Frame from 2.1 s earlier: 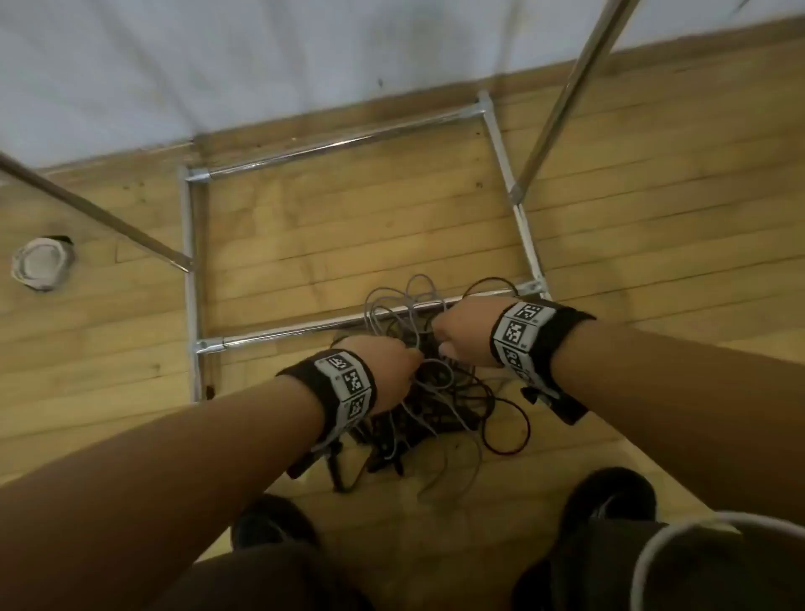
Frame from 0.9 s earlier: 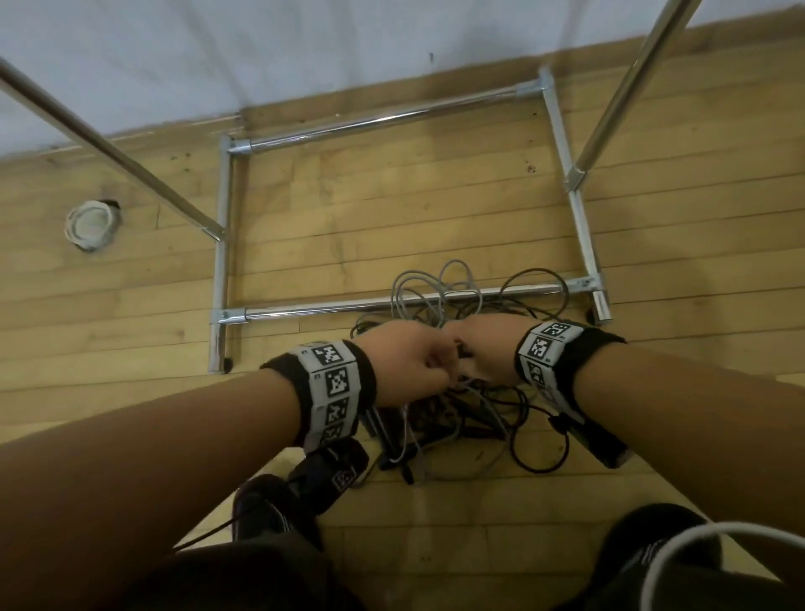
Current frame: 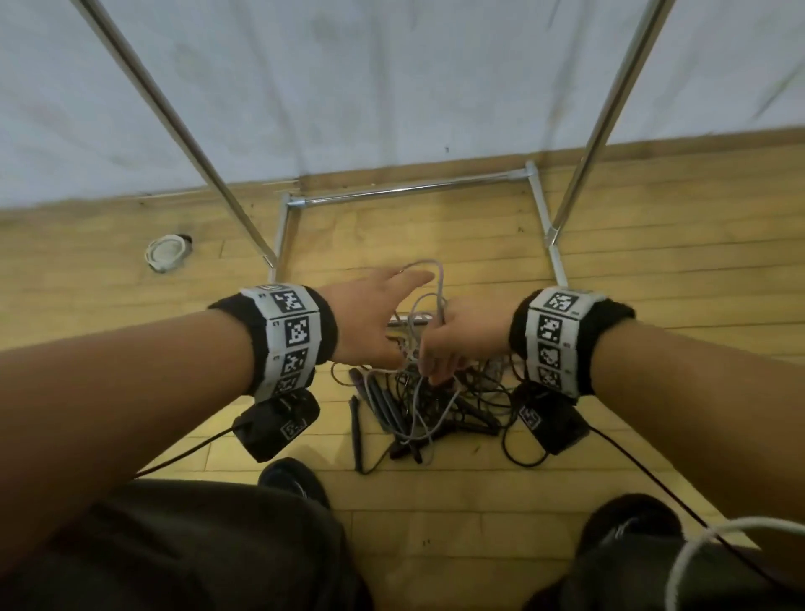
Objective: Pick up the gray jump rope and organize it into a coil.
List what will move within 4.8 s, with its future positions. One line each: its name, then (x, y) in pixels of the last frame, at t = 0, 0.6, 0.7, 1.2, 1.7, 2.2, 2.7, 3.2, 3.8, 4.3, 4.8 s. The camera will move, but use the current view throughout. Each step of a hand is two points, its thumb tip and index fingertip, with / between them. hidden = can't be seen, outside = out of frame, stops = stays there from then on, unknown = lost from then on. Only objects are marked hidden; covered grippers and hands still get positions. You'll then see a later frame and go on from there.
gray jump rope with dark handles: (421, 365) (411, 344) (414, 336) (421, 339) (458, 328) (450, 359) (441, 354) (423, 359) (398, 310) (442, 301) (382, 95)
left hand: (405, 359)/(426, 275) (420, 233)/(417, 272) (413, 203)/(410, 247) (438, 210)/(403, 181) (426, 366)/(447, 336) (405, 385)/(403, 390) (389, 435)/(406, 421) (397, 419)/(397, 405) (353, 259)/(350, 262) (411, 219)/(415, 232) outside
right hand: (421, 351)/(423, 374) (414, 266)/(417, 267) (421, 306)/(408, 298) (420, 368)/(428, 396) (480, 212)/(467, 228) (497, 305)/(493, 295) (448, 376)/(446, 386) (420, 373)/(413, 367) (366, 266)/(366, 268) (419, 199)/(409, 193) (505, 223)/(515, 260)

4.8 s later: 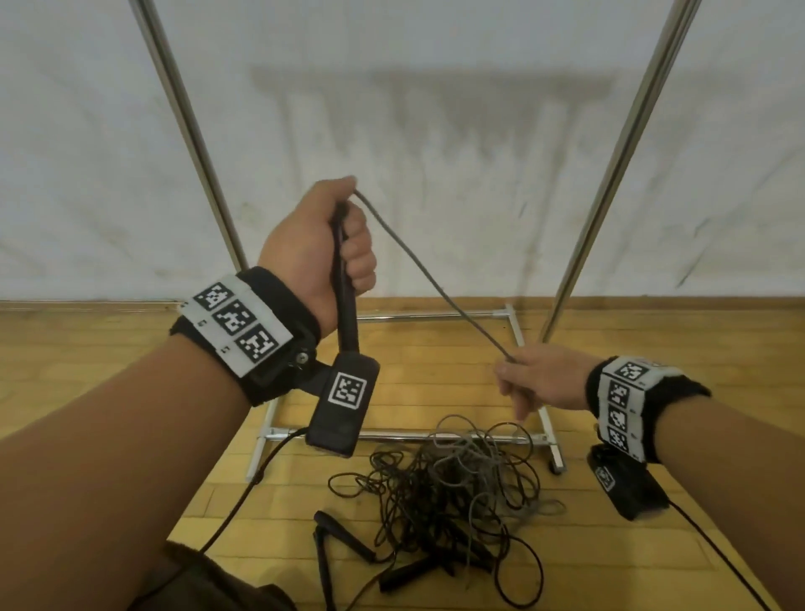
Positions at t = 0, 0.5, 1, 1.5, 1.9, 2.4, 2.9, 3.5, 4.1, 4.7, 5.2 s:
gray jump rope with dark handles: (421, 283) (473, 345) (475, 335) (409, 244) (450, 325) (460, 304) (468, 337) (452, 324) (417, 343) (442, 332) (413, 285)
left hand: (356, 185)/(350, 229) (475, 266)/(488, 262) (489, 286)/(475, 294) (341, 191)/(347, 198) (441, 248)/(446, 230) (480, 250)/(463, 262) (386, 253)/(388, 246) (451, 250)/(446, 267) (423, 267)/(423, 254) (455, 269)/(446, 281) (357, 257)/(359, 258)
right hand: (497, 364)/(505, 392) (476, 277)/(473, 296) (492, 276)/(479, 273) (543, 316)/(558, 352) (513, 290)/(517, 314) (510, 280)/(515, 306) (560, 325)/(574, 349) (526, 297)/(533, 320) (527, 307)/(538, 334) (520, 291)/(521, 315) (591, 332)/(609, 357)

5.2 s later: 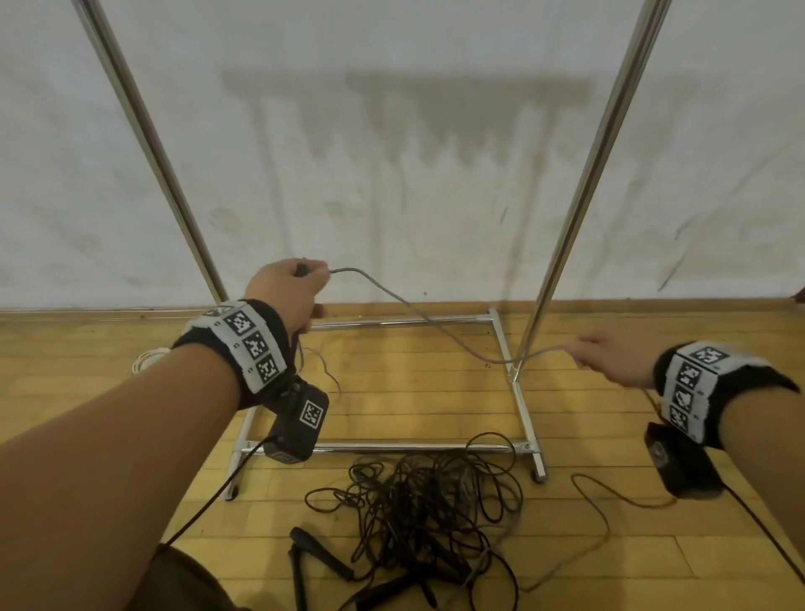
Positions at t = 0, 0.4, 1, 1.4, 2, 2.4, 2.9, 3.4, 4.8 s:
gray jump rope with dark handles: (384, 296) (404, 339) (334, 345) (421, 374) (380, 391) (436, 378) (356, 320) (409, 368) (397, 374)
left hand: (325, 268)/(329, 269) (387, 266)/(388, 245) (354, 274)/(350, 249) (464, 313)/(455, 331) (346, 273)/(350, 267) (461, 317)/(445, 335) (319, 237)/(326, 258) (430, 308)/(442, 299) (413, 319)/(399, 319)
right hand: (567, 343)/(585, 369) (485, 294)/(486, 322) (547, 296)/(555, 317) (469, 302)/(476, 332) (559, 330)/(575, 359) (463, 315)/(467, 342) (546, 343)/(560, 371) (486, 309)/(494, 338) (484, 327)/(482, 348)

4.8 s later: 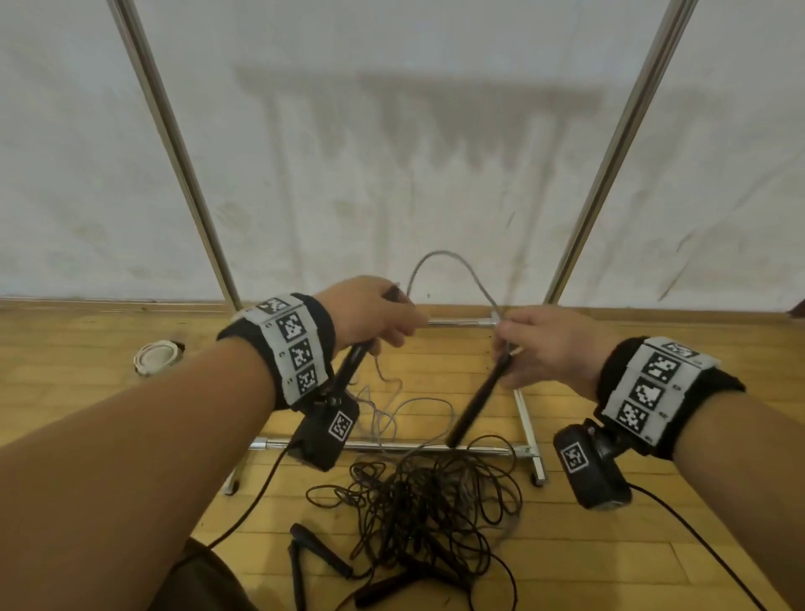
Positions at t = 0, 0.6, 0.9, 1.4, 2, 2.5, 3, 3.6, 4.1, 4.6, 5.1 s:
gray jump rope with dark handles: (409, 372) (417, 366) (461, 328) (360, 244) (443, 346) (451, 314) (454, 286) (463, 332) (472, 333) (478, 338) (451, 310)
left hand: (427, 318)/(412, 318) (450, 333)/(467, 341) (448, 283)/(467, 290) (313, 215)/(329, 207) (464, 302)/(482, 304) (438, 256)/(453, 250) (425, 227)/(431, 227) (464, 317)/(449, 301) (466, 359)/(458, 342) (475, 363)/(453, 347) (444, 331)/(423, 321)
right hand: (497, 328)/(493, 349) (493, 319)/(479, 298) (459, 339)/(450, 339) (641, 258)/(649, 280) (451, 355)/(443, 314) (459, 295)/(443, 338) (476, 276)/(456, 309) (497, 286)/(496, 312) (487, 305)/(496, 326) (505, 296)/(504, 312) (491, 346)/(490, 351)

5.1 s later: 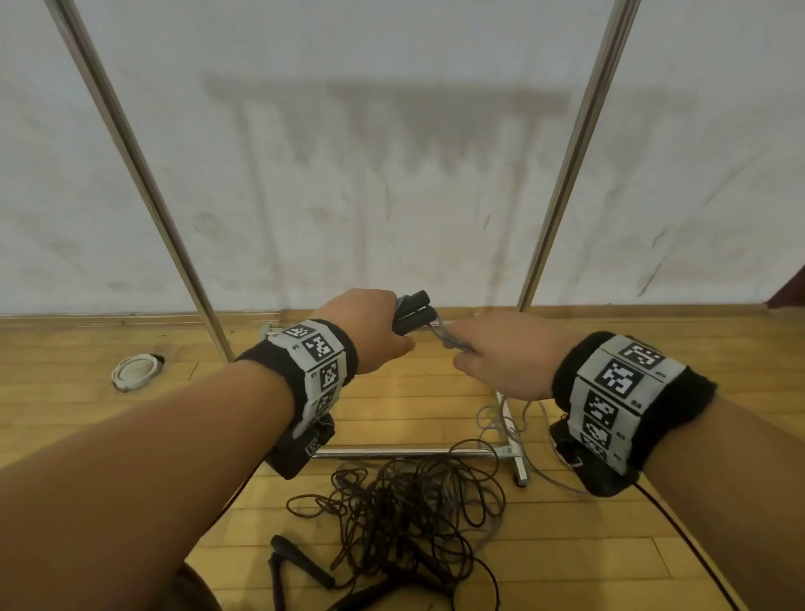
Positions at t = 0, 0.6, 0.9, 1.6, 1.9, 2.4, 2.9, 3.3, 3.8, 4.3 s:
gray jump rope with dark handles: (415, 315) (414, 309) (444, 342) (446, 283) (420, 316) (475, 378) (450, 298) (447, 373) (485, 372) (437, 346)
left hand: (410, 336)/(388, 326) (417, 332)/(396, 331) (427, 350)/(418, 353) (439, 301)/(434, 307) (393, 324)/(391, 325) (452, 375)/(454, 356) (434, 311)/(426, 315) (421, 360)/(417, 367) (471, 371)/(465, 357) (405, 342)/(398, 357)
right hand: (453, 350)/(454, 355) (459, 334)/(466, 353) (467, 306)/(470, 318) (470, 315)/(469, 358) (435, 356)/(466, 380) (474, 327)/(484, 348) (456, 327)/(456, 374) (442, 348)/(459, 366) (495, 317)/(486, 333) (438, 386)/(453, 397)

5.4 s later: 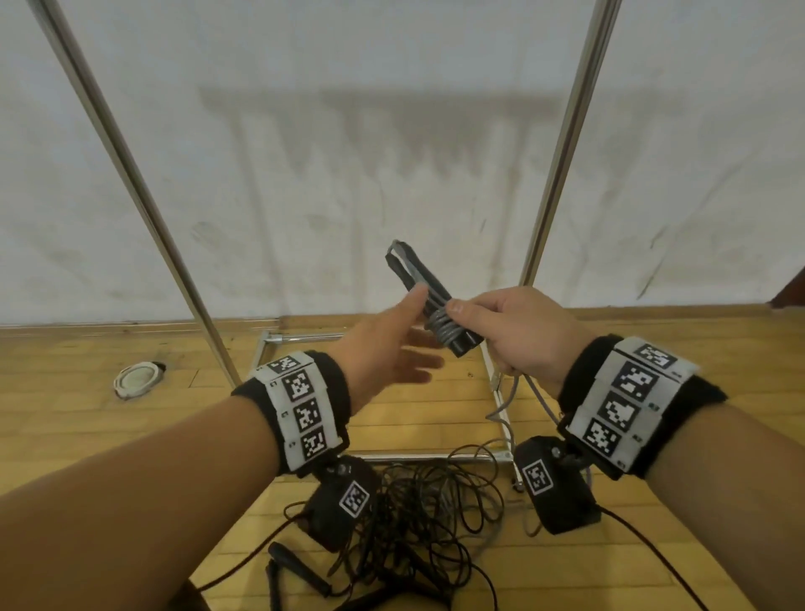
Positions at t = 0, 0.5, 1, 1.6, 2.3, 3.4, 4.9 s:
gray jump rope with dark handles: (434, 300) (407, 299) (452, 359) (420, 358) (397, 305) (414, 316) (403, 349)
left hand: (425, 287)/(442, 322) (425, 297)/(430, 316) (440, 404)/(459, 362) (420, 386)/(429, 384) (396, 296)/(402, 310) (411, 341)/(405, 335) (400, 364)/(396, 374)
right hand: (449, 298)/(447, 326) (425, 315)/(437, 341) (476, 379)/(491, 392) (421, 360)/(438, 386) (437, 330)/(436, 363) (428, 343)/(440, 361) (416, 351)/(437, 367)

